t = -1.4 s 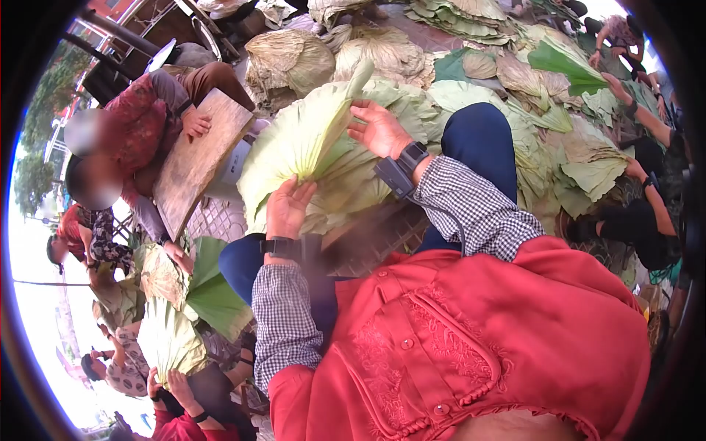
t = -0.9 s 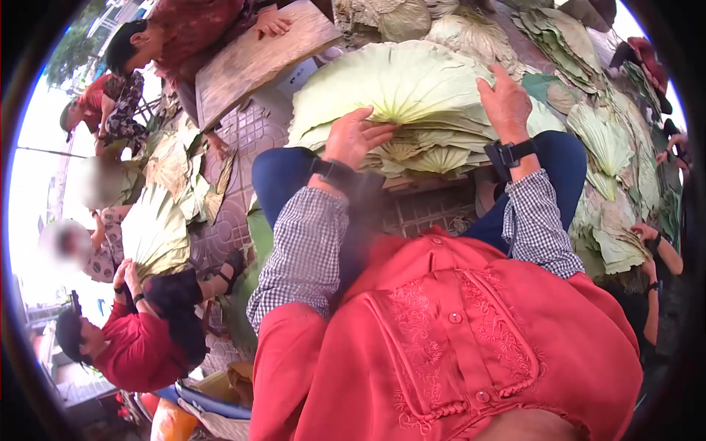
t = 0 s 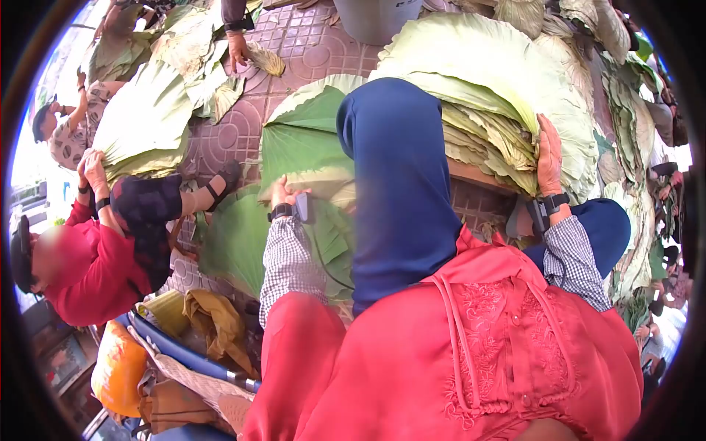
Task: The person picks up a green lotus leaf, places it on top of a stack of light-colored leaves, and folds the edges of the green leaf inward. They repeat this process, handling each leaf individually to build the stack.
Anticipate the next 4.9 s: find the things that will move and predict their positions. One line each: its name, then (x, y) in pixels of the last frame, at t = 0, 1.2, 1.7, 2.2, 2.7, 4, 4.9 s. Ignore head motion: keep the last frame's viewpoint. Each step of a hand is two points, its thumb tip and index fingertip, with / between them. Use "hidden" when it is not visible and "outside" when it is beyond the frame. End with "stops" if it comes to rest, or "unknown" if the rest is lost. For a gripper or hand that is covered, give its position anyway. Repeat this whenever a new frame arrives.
brown-edged pale lotus leaf: (307, 143) (269, 19) (470, 58) (490, 32) (515, 84) (495, 75) (509, 77)
left hand: (281, 173)/(286, 182) (343, 25)/outside (646, 138)/(629, 40) outside (552, 92)/(548, 76) (457, 62)/(419, 47) (289, 173)/(295, 178)
right hand: (543, 134)/(540, 117) (549, 135)/(557, 121) (595, 142)/(614, 122) (632, 162)/(645, 150) (570, 148)/(573, 144) (540, 133)/(547, 118) (536, 131)/(539, 112)

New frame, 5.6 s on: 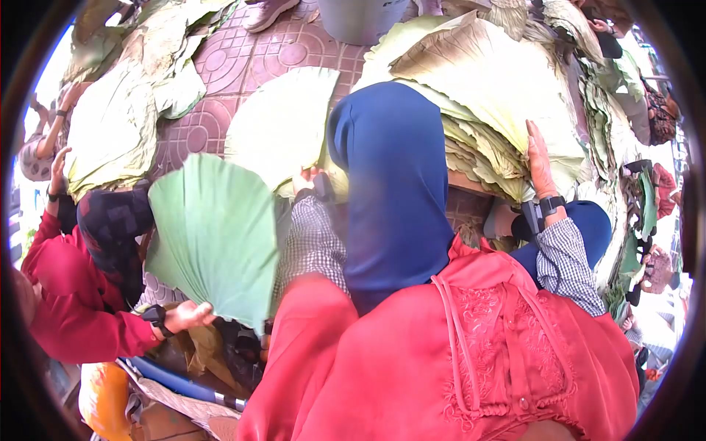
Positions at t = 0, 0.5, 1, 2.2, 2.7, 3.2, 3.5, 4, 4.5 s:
pale green folded lotus leaf: (281, 123) (293, 44) (567, 32) (495, 86) (488, 73) stops
pale lotus leaf with green inside: hidden hidden hidden hidden hidden (298, 161) (301, 159) (298, 153) (267, 131)
left hand: (297, 164)/(305, 165) (226, 76)/(235, 62) (574, 77)/(576, 75) (506, 122)/(478, 98) (506, 47)/(488, 47) (287, 175)/(289, 179) (331, 193)/(326, 191) (330, 190)/(324, 187) (282, 111)/(280, 106)

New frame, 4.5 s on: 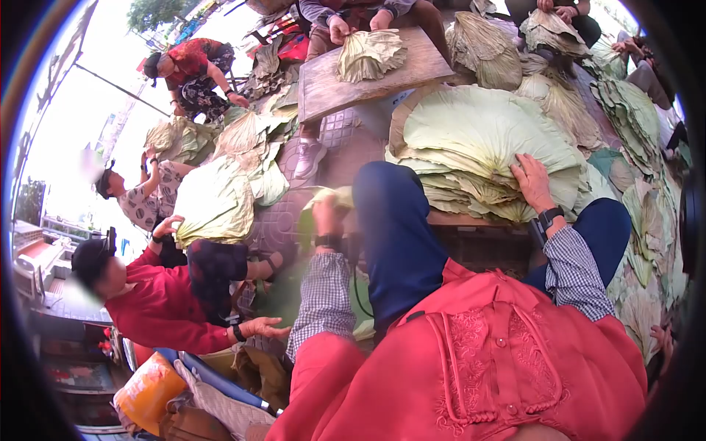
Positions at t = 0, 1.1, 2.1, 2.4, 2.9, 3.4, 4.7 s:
pale lotus leaf with green inside: (325, 207) (488, 121) (480, 133) (493, 135) (500, 135) (509, 124) (499, 133)
left hand: (332, 193)/(332, 191) (466, 111)/(466, 113) (445, 142)/(446, 147) (430, 134)/(433, 139) (423, 122)/(418, 126) (496, 156)/(495, 140) (485, 156)/(483, 141)
right hand: (513, 169)/(519, 156) (537, 133)/(534, 128) (551, 156)/(550, 160) (555, 151)/(553, 158) (570, 149)/(574, 150) (504, 161)/(507, 141) (513, 169)/(521, 152)

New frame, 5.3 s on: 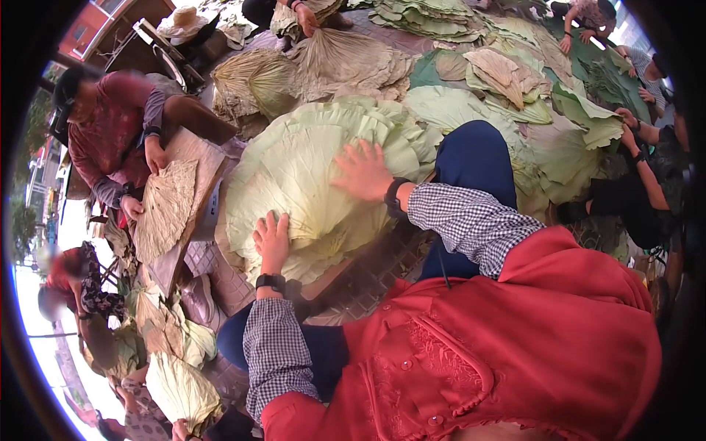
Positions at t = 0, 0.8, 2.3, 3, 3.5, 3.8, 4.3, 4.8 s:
pale lotus leaf with green inside: (309, 176) (296, 181) (328, 158) (292, 171) (305, 174) (312, 168) (303, 170) (308, 167)
left hand: (289, 226)/(276, 213) (308, 214)/(300, 200) (330, 222)/(322, 200) (273, 195)/(287, 197) (333, 228)/(312, 205) (326, 236)/(309, 204) (330, 233)/(310, 203) (337, 242)/(313, 202)
right hand: (334, 183)/(339, 157) (341, 200)/(327, 176) (347, 208)/(342, 194) (327, 179)/(318, 155) (346, 208)/(348, 196) (332, 198)/(336, 186) (334, 213)/(328, 196) (328, 189)/(322, 161)

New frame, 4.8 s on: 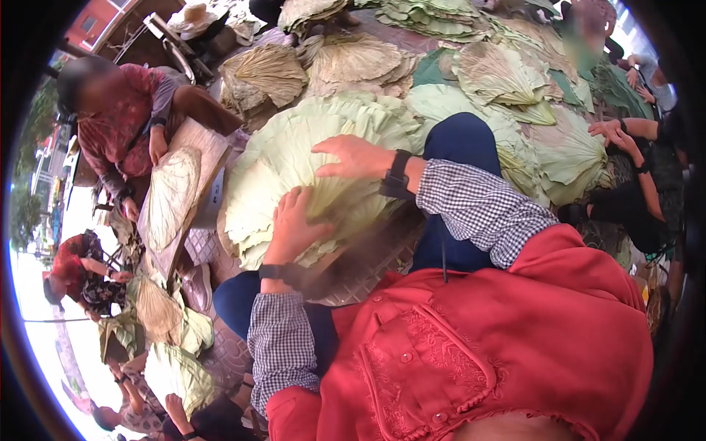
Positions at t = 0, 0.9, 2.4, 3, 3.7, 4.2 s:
pale lotus leaf with green inside: (303, 154) (339, 135) (276, 178) (268, 180) (277, 174) (239, 202)
left hand: (329, 228)/(307, 188) (304, 187)/(307, 191) (299, 204)/(293, 202) (285, 203)/(281, 199) (287, 201)/(280, 197) (196, 226)/(200, 232)
right hand: (321, 175)/(317, 149) (330, 179)/(333, 160) (337, 171)/(345, 165) (333, 172)/(335, 166) stops

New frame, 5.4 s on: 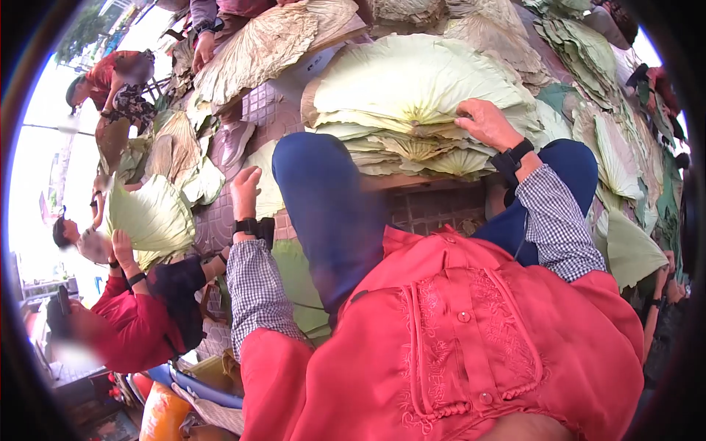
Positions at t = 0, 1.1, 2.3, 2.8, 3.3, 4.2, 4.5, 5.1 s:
brown-edged pale lotus leaf: hidden hidden (416, 86) (416, 86) (448, 90) (463, 83) (471, 77) (462, 86)
pale green folded lotus leaf: (417, 83) (441, 78) (252, 131) hidden hidden hidden hidden hidden
left hand: (258, 171)/(257, 168) (424, 123)/(411, 98) (247, 176)/(237, 169) (260, 165)/(258, 162) (428, 110)/(420, 80) (432, 128)/(428, 98) (420, 122)/(422, 95) (433, 123)/(428, 116)
right hand: (459, 121)/(464, 116) (463, 124)/(469, 113) (459, 119)/(459, 101) (456, 122)/(457, 109) (460, 127)/(463, 112) (454, 123)/(457, 117) (465, 108)/(469, 112) (462, 124)/(456, 120)

